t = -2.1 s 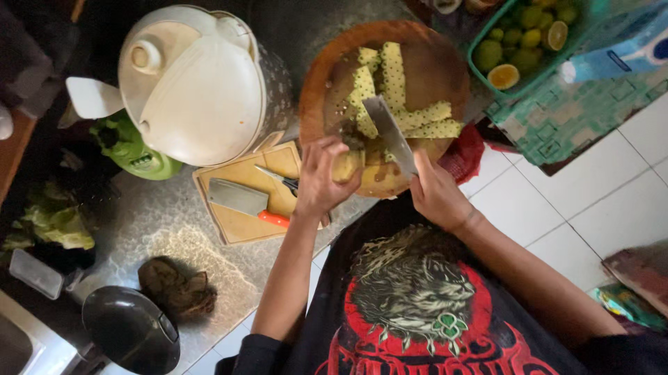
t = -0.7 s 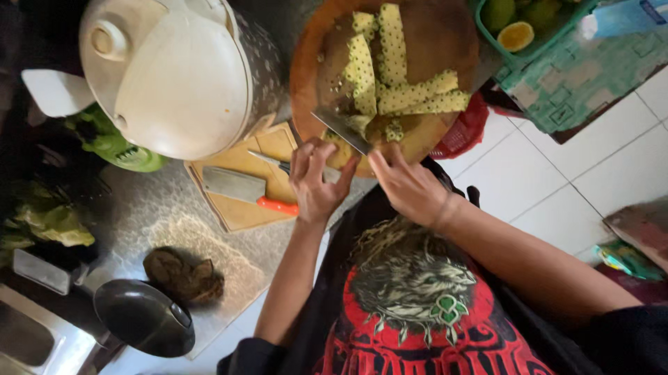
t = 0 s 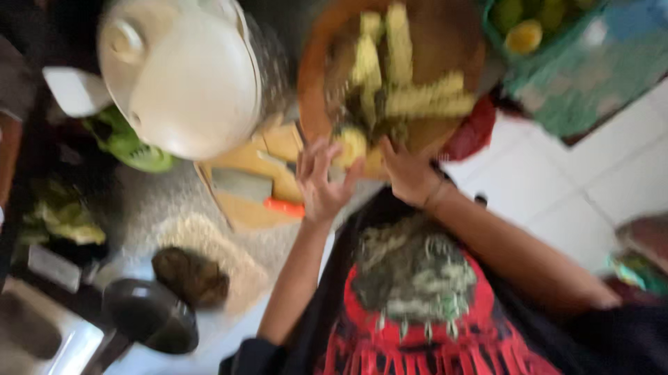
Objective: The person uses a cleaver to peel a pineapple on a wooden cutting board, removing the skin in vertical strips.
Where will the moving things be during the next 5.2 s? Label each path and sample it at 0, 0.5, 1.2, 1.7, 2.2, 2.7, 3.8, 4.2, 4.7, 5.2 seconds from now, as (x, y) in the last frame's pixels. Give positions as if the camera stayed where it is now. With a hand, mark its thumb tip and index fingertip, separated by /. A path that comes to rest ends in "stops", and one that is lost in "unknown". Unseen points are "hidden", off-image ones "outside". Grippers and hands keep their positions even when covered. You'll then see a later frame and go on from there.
cleaver with orange handle: (374, 130) (391, 133) (367, 167) (363, 160) (367, 131) (411, 155) (281, 198) (255, 180) stops
bunch of pineapple peel strips: (402, 75) (402, 75) (402, 75) (402, 75) (402, 75) (402, 75) (402, 75) (402, 75) (402, 75) (422, 86)
left hand: (359, 161)/(337, 153) (357, 157)/(339, 144) (366, 164)/(338, 146) (361, 163)/(340, 159) (359, 158)/(337, 154) (362, 155)/(340, 151) (326, 274)/(318, 270) (314, 278)/(302, 271) (344, 243)/(340, 237) (422, 135)/(391, 92)
right hand: (396, 176)/(385, 145) (415, 170)/(412, 152) (419, 198)/(391, 169) (400, 185)/(384, 162) (395, 171)/(377, 141) (436, 179)/(428, 156) (350, 213)/(326, 216) (280, 199)/(266, 193) (373, 103)/(355, 85) (454, 123)/(386, 70)

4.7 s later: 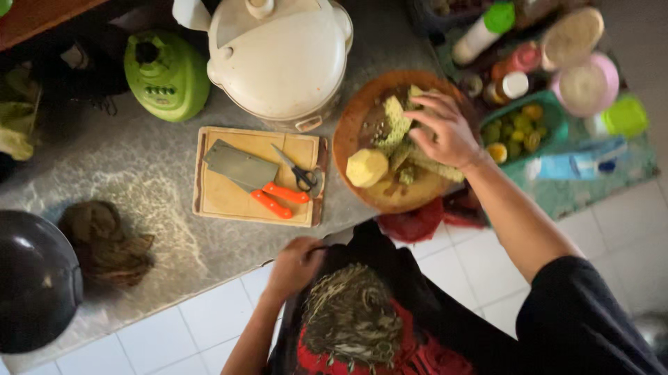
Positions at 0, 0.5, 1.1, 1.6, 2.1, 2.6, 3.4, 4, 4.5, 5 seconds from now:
pineapple: (366, 168) (366, 168) (366, 168) (366, 168) (366, 168) (352, 173) (320, 190) (332, 176) (387, 152) (391, 169)
bunch of pineapple peel strips: (411, 138) (430, 151) (445, 192) (445, 219) hidden hidden hidden hidden hidden hidden
left hand: (320, 255)/(318, 249) (421, 184)/(415, 142) (424, 202)/(436, 173) (437, 243)/(469, 216) (431, 226)/(412, 209) (362, 169)/(337, 161) (288, 184)/(298, 175) (305, 164)/(315, 159) (402, 153)/(384, 140) (313, 186)/(300, 174)
right hand: (408, 139)/(400, 121) (446, 185)/(411, 129) (455, 198)/(450, 172) (447, 241)/(459, 219) (445, 115)/(448, 94) (374, 148)/(359, 147) (412, 194)/(401, 192) (420, 156)/(408, 142) (472, 215)/(468, 212) (341, 222)/(334, 205)

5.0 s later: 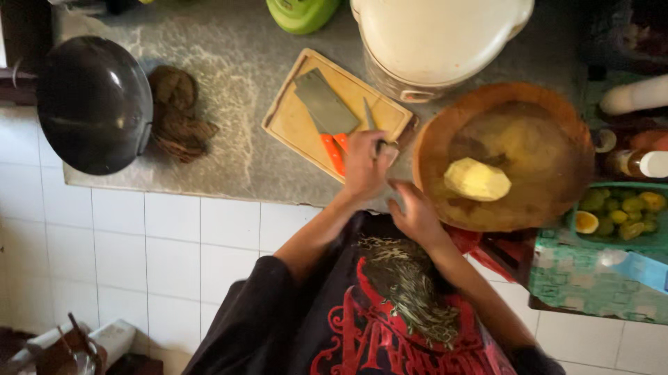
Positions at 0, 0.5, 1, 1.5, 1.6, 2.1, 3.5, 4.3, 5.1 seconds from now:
cleaver with orange handle: (331, 107) (334, 114) (507, 279) (544, 187) (533, 180) (522, 182) stops
cleaver with orange handle: (318, 123) (318, 123) (318, 113) (313, 121) (312, 120) (317, 122) (246, 82) (246, 92) (251, 107)
rectangular wooden cutting board: (336, 117) (336, 117) (332, 128) (333, 132) (332, 128) (335, 120) (335, 120) (356, 147) (339, 246)
left hand: (390, 154)/(384, 137) (334, 168)/(329, 149) (325, 170)/(318, 155) (324, 173)/(308, 151) (319, 171)/(301, 153) (329, 161)/(325, 157) (246, 119)/(237, 111) (244, 129)/(238, 125) (252, 132)/(239, 114)
right hand: (392, 201)/(394, 182) (358, 161)/(353, 137) (450, 279)/(462, 287) (508, 227)/(531, 213) (505, 216)/(525, 199) (369, 177)/(383, 155) outside (367, 171)/(389, 177) (341, 316)/(345, 321)

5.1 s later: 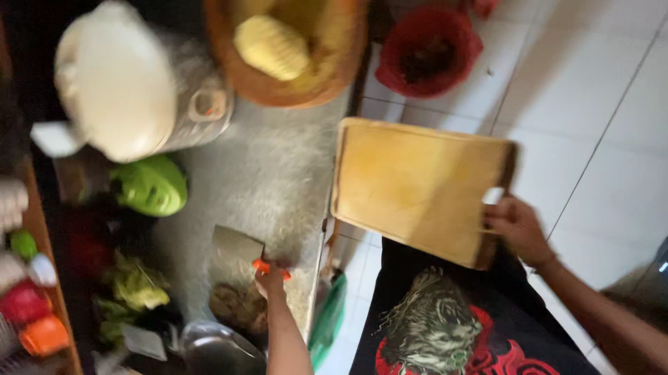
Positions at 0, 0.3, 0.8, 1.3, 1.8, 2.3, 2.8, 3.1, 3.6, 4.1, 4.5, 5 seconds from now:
pineapple: (271, 47) (271, 47) (271, 47) (271, 47) (281, 40) (262, 34) (274, 42) (267, 32) (276, 48) (283, 57) (275, 43) (277, 49)
cleaver with orange handle: (313, 3) (313, 3) (313, 3) (313, 3) outside outside (304, 71) (299, 77) (306, 77) (311, 94) (292, 79) (299, 61)
cleaver with orange handle: (243, 250) (248, 240) (241, 229) stops
rectangular wooden cutting board: (422, 192) (448, 153) hidden hidden hidden hidden hidden hidden hidden hidden hidden hidden
left hand: (272, 253)/(258, 259) (270, 243)/(268, 246) unknown
right hand: (485, 218)/(491, 215) (487, 188)/(494, 190) (358, 87)/(358, 82) (411, 94)/(409, 91) outside (355, 3)/outside (347, 79)/(314, 51) (338, 88)/(310, 61) (340, 89)/(320, 64) (360, 100)/(326, 75) (332, 86)/(304, 62) (335, 80)/(314, 55)

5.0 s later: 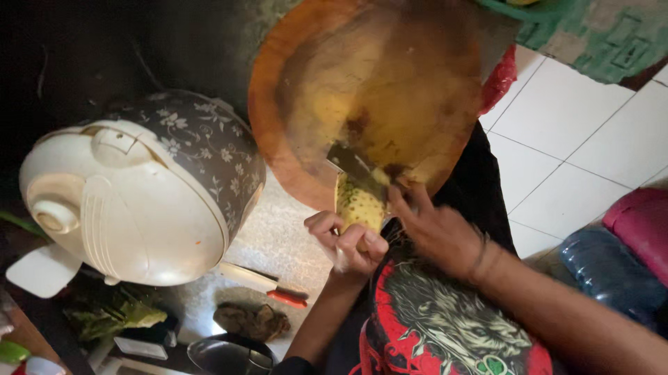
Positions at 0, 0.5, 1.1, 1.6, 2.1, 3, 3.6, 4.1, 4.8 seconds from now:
pineapple: (361, 204) (365, 202) (358, 196) (366, 197) (364, 201) (361, 203) (350, 196) (352, 213) (354, 214)
cleaver with orange handle: (363, 174) (369, 172) (374, 258) (374, 262) (360, 249) (349, 163) (350, 251) (348, 192) (329, 198)
left hand: (370, 227)/(360, 228) (376, 223)/(360, 224) (360, 224)/(340, 227) (368, 224)/(339, 221) (377, 228)/(347, 232) (380, 218)/(335, 227) (354, 242)/(322, 229) (359, 236)/(333, 232) (360, 242)/(332, 235)
right hand: (417, 233)/(394, 193) (428, 228)/(400, 191) (467, 297)/(417, 255) (485, 305)/(426, 267) (455, 278)/(397, 242) (413, 204)/(388, 174) (430, 289)/(386, 250) (412, 232)/(377, 197) (403, 225)/(367, 195)

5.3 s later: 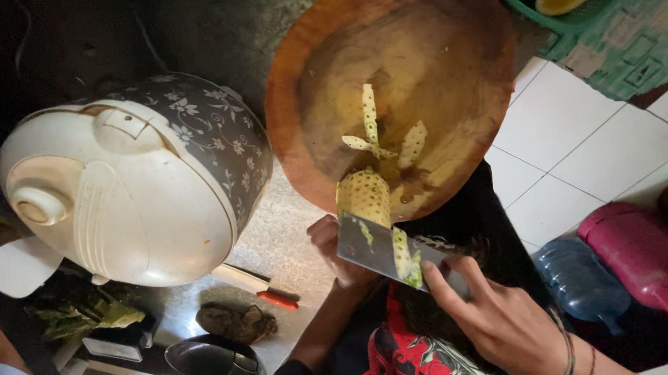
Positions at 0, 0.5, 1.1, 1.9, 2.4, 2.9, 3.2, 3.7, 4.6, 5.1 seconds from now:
pineapple: (364, 204) (366, 218) (364, 203) (371, 214) (374, 222) (377, 213) (383, 215) (384, 224) (370, 228) (357, 226)
cleaver with orange handle: (395, 255) (378, 193) (388, 239) (388, 230) (369, 203) (405, 243) (414, 267) (383, 184) (382, 201) (394, 211)
left hand: (391, 232)/(358, 231) (387, 245)/(362, 238) (389, 242)/(355, 236) (390, 245)/(359, 241) (386, 245)/(369, 239) (393, 237)/(377, 243) (403, 240)/(379, 243) (403, 240)/(381, 241) (396, 235)/(368, 243) (391, 239)/(362, 238)
right hand: (462, 302)/(420, 251) (441, 245)/(408, 202) (457, 287)/(417, 243) (460, 282)/(424, 234) (433, 250)/(400, 216) (471, 293)/(437, 240) (474, 323)/(439, 268) (425, 242)/(411, 201) (457, 247)/(416, 210) (471, 254)/(433, 213)

